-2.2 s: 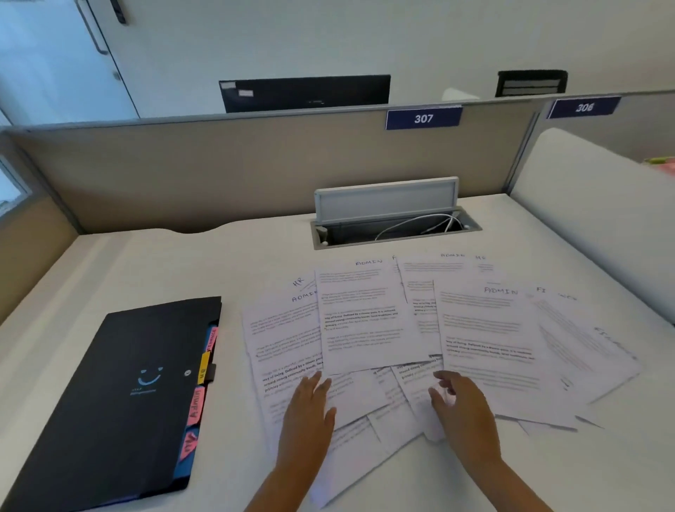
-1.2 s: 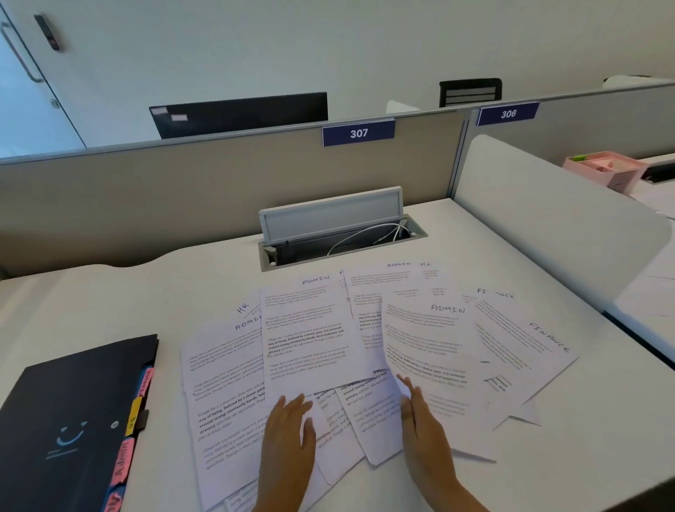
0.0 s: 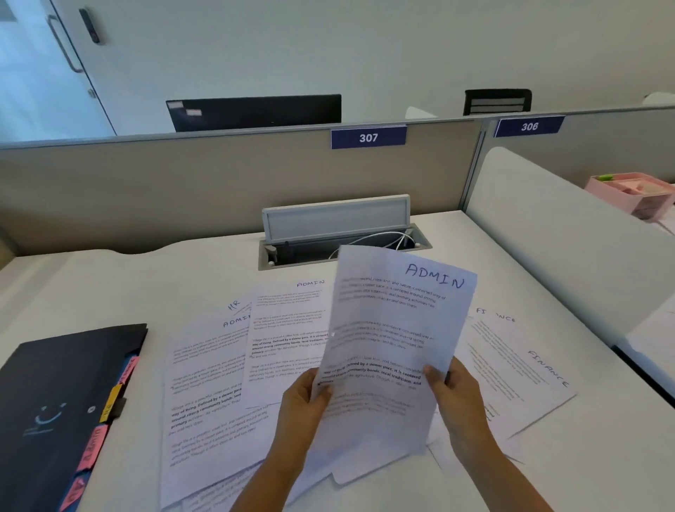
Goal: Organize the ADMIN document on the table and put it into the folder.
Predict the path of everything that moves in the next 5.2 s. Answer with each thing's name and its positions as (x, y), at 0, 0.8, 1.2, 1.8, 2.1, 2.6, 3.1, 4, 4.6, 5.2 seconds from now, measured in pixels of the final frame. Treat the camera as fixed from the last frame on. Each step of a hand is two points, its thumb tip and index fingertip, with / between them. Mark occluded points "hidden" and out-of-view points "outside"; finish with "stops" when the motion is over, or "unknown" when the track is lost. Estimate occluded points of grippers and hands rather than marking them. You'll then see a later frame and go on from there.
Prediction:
printed sheet marked ADMIN: (390, 346) (372, 341) (393, 365) (395, 362) (392, 362) (397, 356) (400, 313) (374, 271) hidden hidden
printed sheet marked ADMIN: (290, 336) (290, 336) (295, 337) (287, 327) (261, 314) (383, 372) (392, 391) (392, 380) (374, 351) (328, 362)
left hand: (331, 383)/(338, 369) (279, 369)/(282, 365) (252, 377)/(243, 386) (234, 377)/(238, 369) (223, 384)/(226, 374) (312, 419)/(326, 414) (321, 406)/(322, 402) (337, 386)/(349, 386) (327, 371)/(310, 349) (279, 371)/(284, 374)
right hand: (425, 363)/(420, 354) (423, 362)/(420, 352) (440, 386)/(428, 382) (436, 384)/(427, 380) (437, 383)/(427, 378) (440, 380)/(430, 374) (433, 392)/(425, 382) (434, 375)/(423, 364) (411, 358)/(420, 338) (412, 358)/(408, 350)

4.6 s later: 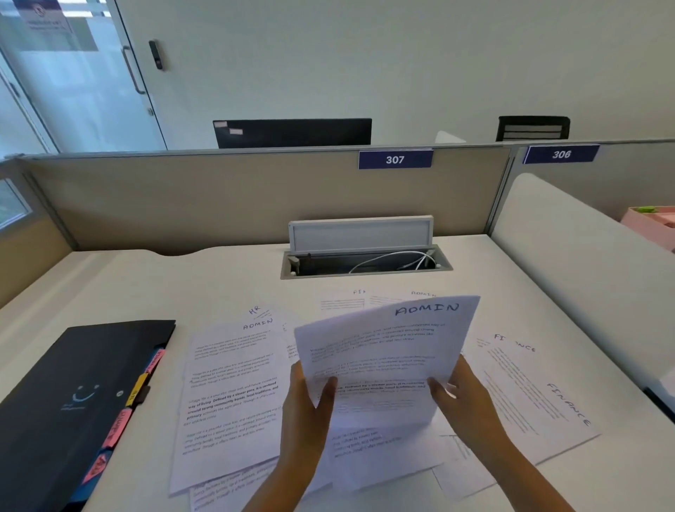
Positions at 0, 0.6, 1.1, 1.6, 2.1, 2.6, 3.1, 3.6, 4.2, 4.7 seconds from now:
printed sheet marked ADMIN: (382, 364) (338, 371) (339, 396) (339, 397) (342, 399) (296, 409) (319, 329) (334, 287) (356, 239) hidden
printed sheet marked ADMIN: (407, 297) (407, 297) (407, 297) (402, 335) (434, 296) (360, 388) (352, 413) (356, 403) (367, 343) (357, 340)
left hand: (334, 378)/(320, 355) (290, 374)/(295, 379) (291, 409)/(301, 416) (291, 408)/(299, 417) (291, 408)/(298, 416) (291, 405)/(297, 420) (296, 408)/(299, 403) (296, 388)/(302, 377) (303, 353)/(309, 343) (303, 350)/(302, 332)
right hand: (418, 374)/(429, 356) (421, 376)/(418, 368) (463, 381)/(465, 385) (447, 389)/(446, 382) (496, 361)/(500, 350) (436, 456)/(432, 443) (424, 456)/(425, 440) (412, 411)/(418, 386) (407, 358)/(418, 333) (403, 352)/(405, 330)

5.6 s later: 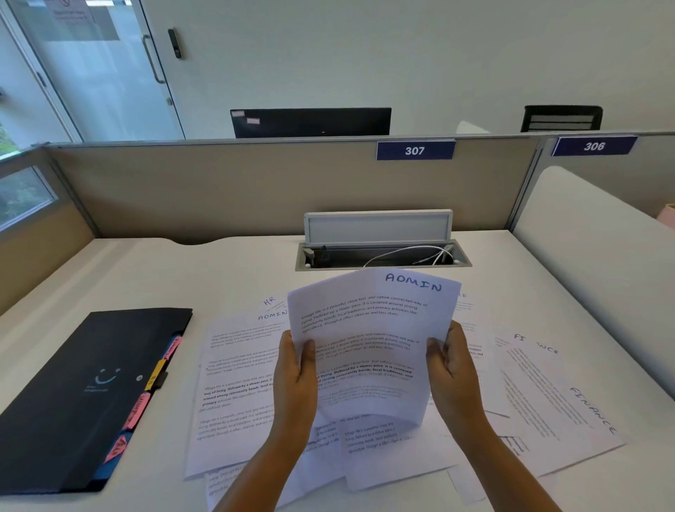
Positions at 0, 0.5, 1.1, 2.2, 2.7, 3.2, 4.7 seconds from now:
printed sheet marked ADMIN: (373, 348) (368, 343) (364, 370) (369, 391) (370, 391) (373, 389) (355, 315)
printed sheet marked ADMIN: (241, 385) (241, 385) (241, 385) (252, 382) (240, 380) (279, 357) (355, 407)
left hand: (307, 337)/(315, 328) (304, 385)/(319, 380) (300, 403)/(306, 393) (222, 424)/(177, 432) (172, 432)/(172, 433) (223, 411)/(227, 410) (316, 405)/(325, 411)
right hand: (426, 340)/(423, 321) (416, 382)/(409, 364) (418, 400)/(407, 388) (420, 412)/(413, 406) (422, 412)/(414, 406) (427, 402)/(414, 404) (403, 414)/(401, 395)

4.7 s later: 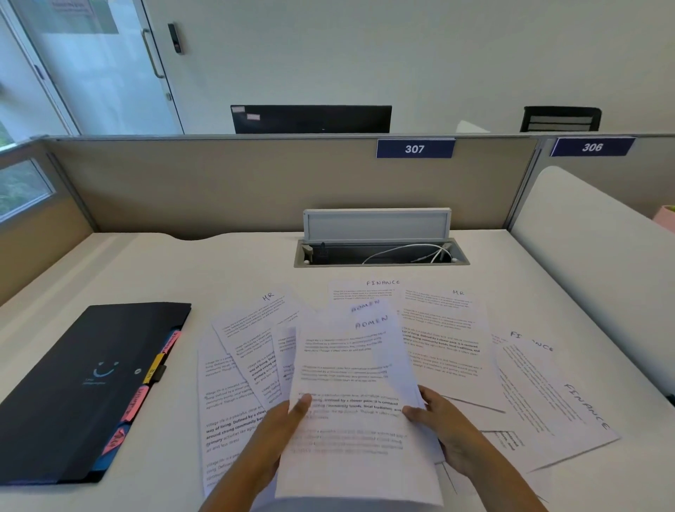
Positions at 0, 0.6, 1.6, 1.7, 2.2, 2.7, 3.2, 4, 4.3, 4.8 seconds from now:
printed sheet marked ADMIN: (353, 310) (339, 233) hidden hidden hidden hidden hidden hidden hidden hidden
printed sheet marked ADMIN: (353, 401) (355, 342) (352, 357) (352, 349) (301, 355) (298, 372) (285, 375) (247, 311) (231, 311) (175, 363)
black expanding folder with blue dividers: (95, 381) (95, 381) (95, 381) (95, 381) (95, 381) (95, 381) (77, 380) (103, 373) stops
left hand: (314, 398)/(323, 405) (315, 357)/(316, 349) (313, 365)/(311, 351) (310, 381)/(308, 365) (242, 383)/(249, 378) (113, 434)/(86, 422) (76, 423)/(71, 406) (7, 391)/(30, 375) (23, 386)/(40, 379) (36, 379)/(48, 376)
right hand: (400, 409)/(398, 391) (407, 361)/(395, 340) (402, 375)/(399, 357) (405, 394)/(399, 375) (356, 413)/(340, 396) (340, 433)/(329, 414) (324, 432)/(316, 411) (263, 380)/(262, 358) (249, 382)/(250, 358) (216, 419)/(212, 396)

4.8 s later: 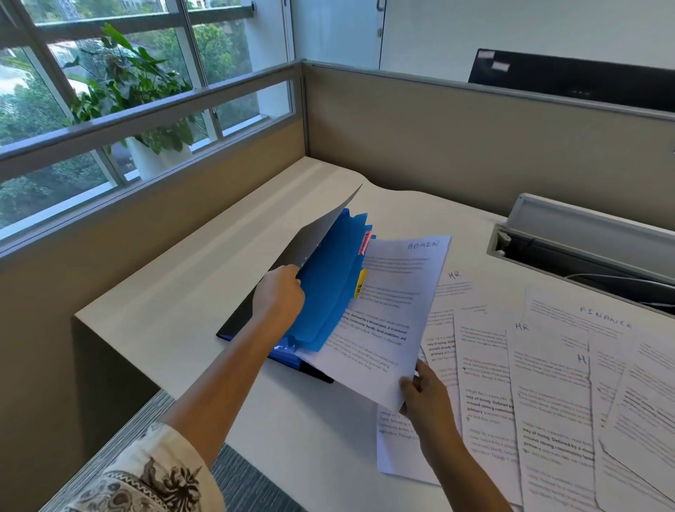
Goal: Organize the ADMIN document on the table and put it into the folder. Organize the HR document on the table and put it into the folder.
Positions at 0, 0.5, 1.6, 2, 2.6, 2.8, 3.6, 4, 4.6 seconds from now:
printed sheet marked ADMIN: (385, 311) (369, 321) (310, 377) hidden hidden hidden hidden hidden hidden
black expanding folder with blue dividers: (314, 285) (319, 295) (317, 301) (310, 305) (285, 287) (298, 284) stops
printed sheet marked HR: (646, 417) (646, 417) (646, 417) (646, 417) (646, 417) (646, 417) (646, 417) (646, 417) (648, 433)
left hand: (290, 276)/(292, 275) (292, 283)/(300, 288) (289, 287)/(296, 291) (286, 295)/(293, 301) (306, 305)/(305, 305) (338, 331)/(338, 305) (417, 378)/(411, 368) (413, 378)/(407, 369) (433, 386)/(425, 368)
right hand: (405, 380)/(402, 355) (380, 340)/(375, 329) (359, 324)/(349, 324) (344, 320)/(334, 322) (414, 372)/(409, 363) (459, 412)/(449, 403) (592, 447)/(618, 433) (595, 437)/(648, 434) (613, 437)/(622, 440)

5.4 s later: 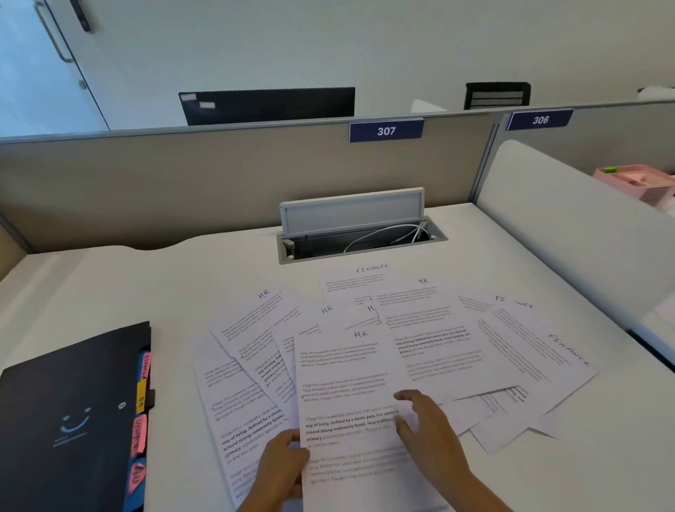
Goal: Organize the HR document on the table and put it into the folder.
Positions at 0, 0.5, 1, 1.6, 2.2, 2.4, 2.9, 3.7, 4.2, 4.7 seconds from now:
printed sheet marked HR: (353, 417) (358, 372) (337, 355) (323, 377) (326, 386) (327, 386) (328, 384) (279, 375) (314, 232) (400, 315)
printed sheet marked HR: (438, 338) (438, 338) (438, 338) (438, 338) (425, 327) (424, 328) (418, 331) (310, 417) (314, 359) (304, 345)
left hand: (303, 455)/(314, 440) (300, 414)/(307, 405) (289, 403)/(298, 399) (271, 413)/(275, 413) (271, 418)/(272, 413) (271, 418)/(272, 413) (271, 418)/(272, 412) (282, 419)/(286, 421) (284, 371)/(285, 356) (291, 357)/(281, 339)
right hand: (393, 414)/(393, 396) (411, 387)/(403, 375) (387, 385)/(385, 367) (411, 380)/(428, 359) (411, 392)/(420, 387) (409, 392)/(422, 389) (421, 395)/(426, 390) (303, 454)/(307, 443) (384, 354)/(379, 333) (368, 358)/(376, 327)

